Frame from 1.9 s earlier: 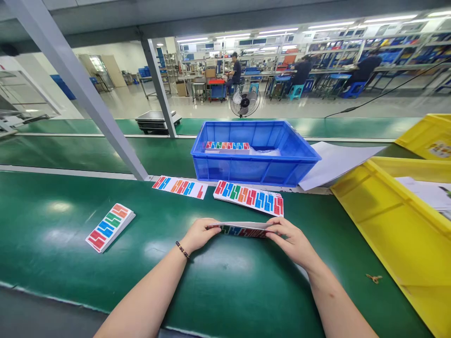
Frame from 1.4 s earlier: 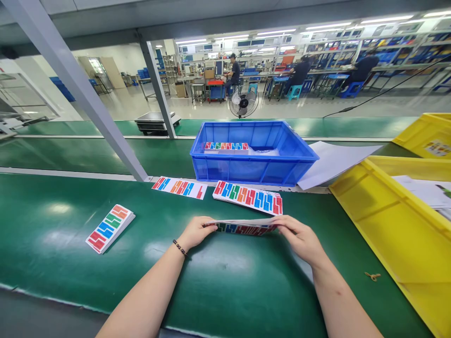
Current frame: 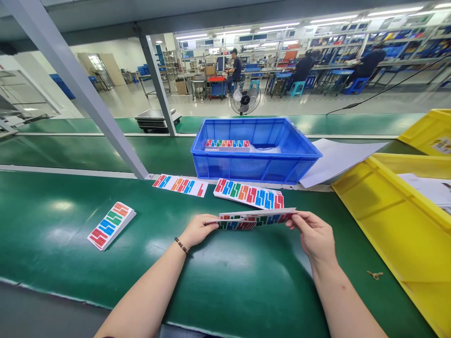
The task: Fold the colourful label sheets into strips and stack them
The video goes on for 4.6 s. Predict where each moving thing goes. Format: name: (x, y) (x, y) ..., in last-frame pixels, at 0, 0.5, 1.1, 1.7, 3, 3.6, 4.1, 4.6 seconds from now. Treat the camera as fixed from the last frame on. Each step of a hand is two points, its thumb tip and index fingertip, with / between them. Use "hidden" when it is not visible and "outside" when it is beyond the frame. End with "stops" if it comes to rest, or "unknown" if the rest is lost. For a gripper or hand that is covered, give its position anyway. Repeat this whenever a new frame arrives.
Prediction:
folded bundle of colourful label sheets: (247, 221) (240, 229) (240, 228) (238, 225) (240, 227) stops
left hand: (217, 225)/(223, 225) (220, 229)/(226, 229) (222, 230)/(229, 229) (221, 229)/(229, 225) (223, 231)/(229, 232) (223, 232)/(230, 231) (224, 232)/(219, 203) (224, 227)/(226, 219)
right hand: (288, 215)/(288, 215) (295, 211)/(298, 215) (283, 214)/(283, 216) (264, 229)/(264, 234) (268, 223)/(264, 222) (297, 213)/(298, 217) (256, 229)/(255, 231) (253, 226)/(251, 215)

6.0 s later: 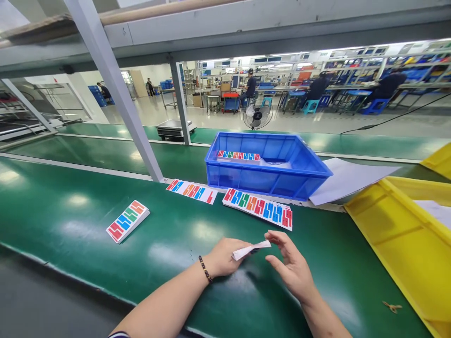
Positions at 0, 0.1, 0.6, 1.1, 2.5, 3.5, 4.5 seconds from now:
folded bundle of colourful label sheets: (249, 250) (252, 255) (254, 266) (249, 270) (252, 261) (242, 231) (132, 216)
left hand: (249, 253)/(258, 249) (247, 258)/(259, 255) (250, 270)/(261, 268) (246, 274)/(257, 271) (244, 269)/(259, 266) (241, 255)/(233, 213) (138, 225)/(133, 207)
right hand: (266, 252)/(265, 235) (272, 255)/(266, 244) (278, 261)/(274, 268) (267, 271)/(254, 272) (277, 258)/(272, 263) (246, 256)/(244, 250) (247, 253)/(245, 255)

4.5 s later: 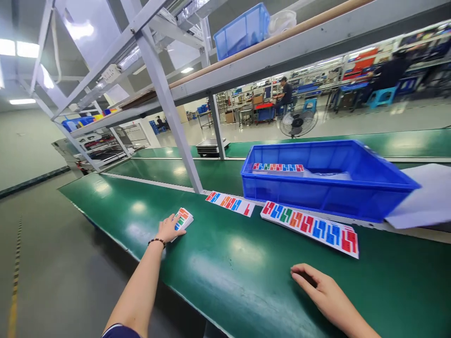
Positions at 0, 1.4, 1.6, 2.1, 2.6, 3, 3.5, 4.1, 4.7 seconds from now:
batch of long colourful label sheets: (306, 224) (301, 224) (301, 222) (285, 278) (280, 264) (287, 272) (279, 274) (276, 270) (274, 274)
left hand: (185, 230)/(181, 214) (285, 268)/(291, 260) (285, 267)/(291, 261) (263, 228)/(292, 257) (281, 252)/(285, 250) (274, 240)/(278, 246) (277, 244)/(279, 248) (273, 239)/(273, 243) (272, 237)/(273, 245)
right hand: (294, 274)/(291, 277) (338, 248)/(321, 235) (338, 244)/(323, 235) (333, 269)/(315, 254) (305, 244)/(308, 255) (308, 257)/(307, 259) (299, 253)/(308, 265) (326, 263)/(329, 255) (327, 263)/(341, 274)

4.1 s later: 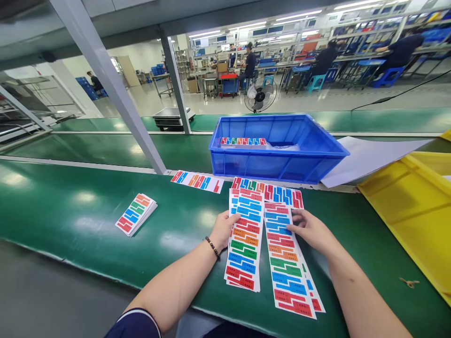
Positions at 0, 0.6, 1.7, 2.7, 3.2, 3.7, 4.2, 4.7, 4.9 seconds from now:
batch of long colourful label sheets: (246, 241) (245, 246) (243, 242) (241, 237) (251, 248) (244, 244) (257, 248) stops
right hand: (283, 223)/(284, 215) (284, 224)/(293, 229) (277, 229)/(288, 232) (289, 228)/(287, 224) (260, 228)/(268, 236) (278, 222)/(283, 219) (277, 227)/(281, 232) (259, 228)/(267, 236) (262, 227)/(271, 237)

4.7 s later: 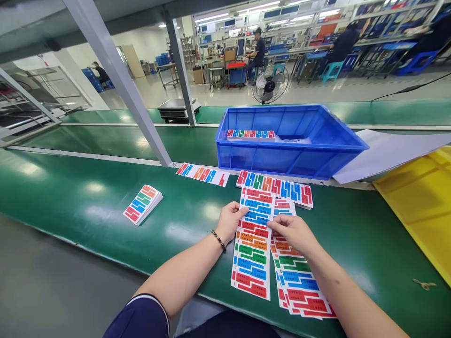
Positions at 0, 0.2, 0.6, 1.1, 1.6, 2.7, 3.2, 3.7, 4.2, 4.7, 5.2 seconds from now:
batch of long colourful label sheets: (261, 244) (264, 245) (271, 247) (273, 245) (273, 249) (276, 245) (275, 250) (289, 258) (290, 260) (268, 231) (287, 234)
left hand: (250, 207)/(243, 212) (250, 207)/(243, 212) (246, 203)/(239, 209) (246, 203)/(238, 209) (253, 210)/(246, 214) (247, 205)/(240, 210) (250, 208)/(242, 212) (265, 233)/(266, 233) (259, 233)/(254, 207) (233, 215)/(233, 203) (248, 209)/(246, 210)
right hand: (266, 222)/(273, 231) (269, 222)/(277, 231) (289, 223)/(293, 222) (283, 222)/(291, 230) (265, 222)/(273, 232) (279, 221)/(280, 225) (274, 223)/(275, 227) (292, 217)/(295, 213) (288, 232)/(268, 203) (299, 242)/(284, 219) (326, 246)/(324, 235)

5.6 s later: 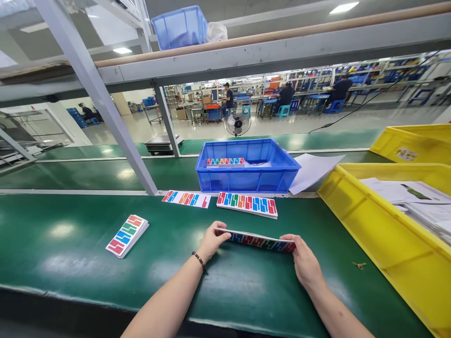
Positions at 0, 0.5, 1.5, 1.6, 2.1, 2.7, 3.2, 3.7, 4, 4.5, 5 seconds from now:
batch of long colourful label sheets: (256, 240) (249, 237) (230, 271) (230, 265) (237, 232) (237, 233) (235, 232) (236, 233) (237, 238) (241, 221) (245, 219)
left hand: (230, 232)/(226, 229) (220, 233)/(216, 233) (238, 249)/(242, 244) (240, 241)/(246, 241) (236, 239)/(239, 229) (235, 241)/(237, 233) (232, 240)/(236, 231) (232, 238)/(233, 240) (231, 238)/(225, 243) (237, 215)/(237, 213) (240, 207)/(241, 208)
right hand: (293, 235)/(283, 239) (277, 241)/(276, 245) (241, 255)/(240, 253) (242, 249)/(238, 249) (248, 231)/(247, 228) (249, 231)/(246, 233) (247, 232)/(243, 231) (246, 232)/(243, 234) (244, 236)/(244, 238) (250, 226)/(249, 223) (251, 229)/(251, 227)

